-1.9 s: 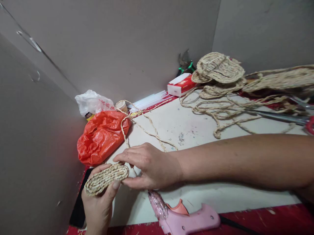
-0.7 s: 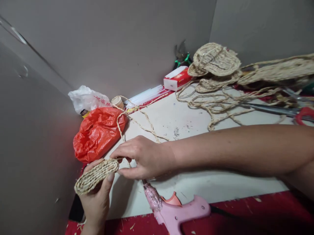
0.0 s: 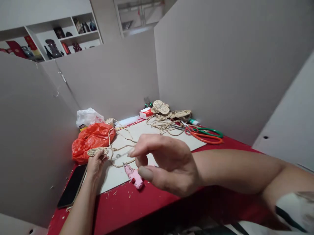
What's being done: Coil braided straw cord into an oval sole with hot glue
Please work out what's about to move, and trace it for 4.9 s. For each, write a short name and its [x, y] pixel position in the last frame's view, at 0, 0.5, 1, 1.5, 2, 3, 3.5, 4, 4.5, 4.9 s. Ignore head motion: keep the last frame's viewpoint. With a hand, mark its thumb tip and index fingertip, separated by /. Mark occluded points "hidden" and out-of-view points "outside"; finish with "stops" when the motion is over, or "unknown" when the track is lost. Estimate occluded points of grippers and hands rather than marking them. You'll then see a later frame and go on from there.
oval coiled straw sole: [97, 152] [101, 153] [101, 150] [100, 149] [102, 148] [84, 147] [85, 147] [108, 153] [112, 151] [111, 153]
pink hot glue gun: [134, 176] [134, 176] [134, 176] [134, 176] [138, 136] [145, 127] [151, 117] [157, 107] [137, 157] [141, 158]
braided straw cord: [123, 148] [123, 148] [123, 148] [123, 148] [123, 148] [121, 138] [133, 142] [142, 146] [154, 142] [154, 142]
left hand: [102, 148]/[102, 149] [105, 149]/[107, 148] [106, 148]/[105, 148] [106, 148]/[103, 148] [107, 145]/[106, 145] [80, 143]/[78, 142] [85, 146]/[79, 147] [111, 153]/[111, 153] [116, 150]/[113, 151] [114, 152]/[111, 153]

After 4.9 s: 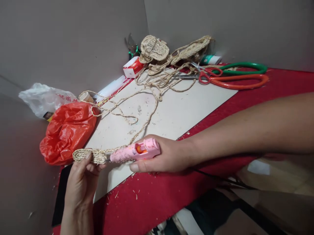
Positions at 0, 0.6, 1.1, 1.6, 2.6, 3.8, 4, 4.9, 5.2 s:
oval coiled straw sole: [90, 155] [95, 155] [95, 154] [94, 154] [94, 154] [91, 152] [91, 153] [95, 152] [98, 163]
left hand: [93, 155]/[91, 154] [99, 154]/[96, 159] [100, 154]/[96, 157] [99, 155]/[94, 157] [97, 156]/[94, 155] [90, 155]/[87, 154] [91, 155]/[86, 156] [93, 155]/[91, 150] [98, 159]/[99, 151]
right hand: [132, 173]/[130, 175] [132, 163]/[132, 167] [133, 164]/[146, 160] [134, 164]/[149, 159] [133, 164]/[148, 161] [135, 167]/[152, 163] [135, 167]/[153, 163] [136, 165]/[154, 162] [136, 161]/[154, 158]

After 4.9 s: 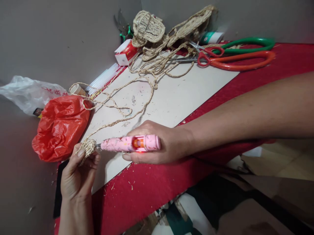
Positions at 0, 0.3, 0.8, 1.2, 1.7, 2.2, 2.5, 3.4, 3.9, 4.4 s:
oval coiled straw sole: [87, 148] [90, 159] [92, 157] [93, 157] [94, 157] [92, 157] [93, 157] [90, 156] [81, 159] [102, 159]
pink hot glue gun: [132, 144] [131, 139] [131, 140] [130, 137] [131, 138] [131, 142] [131, 143] [135, 166] [141, 164] [141, 164]
braided straw cord: [139, 112] [139, 112] [139, 112] [139, 112] [139, 112] [139, 112] [139, 112] [139, 112] [139, 112] [147, 108]
left hand: [85, 151]/[83, 146] [90, 154]/[91, 146] [92, 153]/[92, 145] [93, 154]/[93, 146] [93, 154]/[94, 146] [92, 153]/[93, 145] [92, 152]/[92, 144] [88, 153]/[87, 146] [82, 159]/[74, 154] [103, 160]/[90, 154]
right hand: [128, 159]/[147, 154] [128, 154]/[147, 150] [128, 154]/[147, 150] [127, 152]/[142, 150] [128, 153]/[145, 149] [128, 157]/[150, 150] [129, 158]/[149, 151] [143, 165]/[145, 159] [132, 160]/[122, 150] [123, 139]/[109, 142]

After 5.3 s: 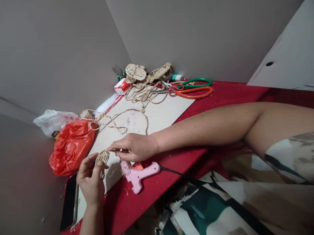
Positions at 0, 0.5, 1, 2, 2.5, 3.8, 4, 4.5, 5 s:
oval coiled straw sole: [102, 161] [106, 153] [111, 155] [111, 155] [111, 155] [111, 157] [113, 158] [112, 157] [111, 150]
braided straw cord: [146, 129] [149, 121] [149, 121] [147, 124] [147, 125] [146, 124] [147, 123] stops
left hand: [101, 160]/[97, 156] [105, 146]/[103, 142] [108, 144]/[104, 143] [104, 146]/[100, 145] [104, 146]/[100, 146] [102, 149]/[98, 148] [104, 150]/[99, 148] [102, 149]/[98, 148] [97, 147]/[96, 147]
right hand: [119, 154]/[108, 152] [116, 142]/[107, 140] [116, 142]/[108, 142] [116, 146]/[107, 148] [117, 146]/[104, 145] [111, 146]/[112, 147] [111, 147]/[114, 148] [109, 150]/[115, 145] [117, 154]/[113, 150]

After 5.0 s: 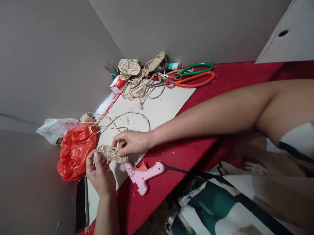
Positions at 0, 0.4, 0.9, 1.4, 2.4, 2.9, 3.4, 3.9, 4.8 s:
oval coiled straw sole: [112, 154] [113, 153] [114, 152] [112, 158] [108, 151] [110, 152] [108, 152] [104, 146] [105, 146]
braided straw cord: [148, 122] [148, 121] [147, 119] [145, 122] [146, 122] [146, 123] [145, 123] [139, 120] [140, 121]
left hand: [97, 153]/[97, 153] [97, 154]/[98, 155] [92, 155]/[101, 153] [84, 157]/[91, 164] [109, 154]/[102, 150] [110, 153]/[103, 150] [109, 154]/[99, 151] [103, 157]/[96, 152] [105, 155]/[101, 154]
right hand: [119, 157]/[114, 153] [120, 154]/[113, 152] [119, 154]/[113, 151] [118, 157]/[113, 154] [118, 152]/[111, 147] [118, 151]/[110, 149] [119, 155]/[112, 151] [115, 150]/[106, 142] [116, 151]/[107, 142]

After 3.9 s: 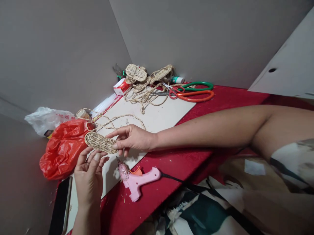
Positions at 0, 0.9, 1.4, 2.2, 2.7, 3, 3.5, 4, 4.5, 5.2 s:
oval coiled straw sole: [101, 142] [102, 143] [108, 145] [110, 145] [110, 146] [112, 141] [107, 148] [100, 153] [86, 154] [84, 156]
pink hot glue gun: [136, 181] [136, 181] [136, 181] [136, 181] [136, 181] [136, 181] [136, 181] [136, 181] [133, 182] [129, 127]
braided straw cord: [142, 122] [142, 123] [147, 123] [151, 124] [151, 124] [149, 124] [145, 123] [132, 122] [132, 122] [121, 154]
left hand: [98, 154]/[91, 148] [101, 152]/[96, 150] [106, 153]/[102, 152] [111, 154]/[108, 154] [112, 154]/[110, 153] [108, 154]/[106, 150] [105, 152]/[103, 150] [101, 154]/[100, 150] [86, 154]/[87, 150] [84, 155]/[83, 149]
right hand: [113, 148]/[103, 139] [113, 149]/[104, 139] [112, 151]/[112, 148] [114, 153]/[118, 155] [115, 153]/[117, 156] [112, 148]/[118, 149] [114, 155]/[111, 152] [115, 150]/[111, 146] [153, 185]/[137, 180] [124, 148]/[130, 145]

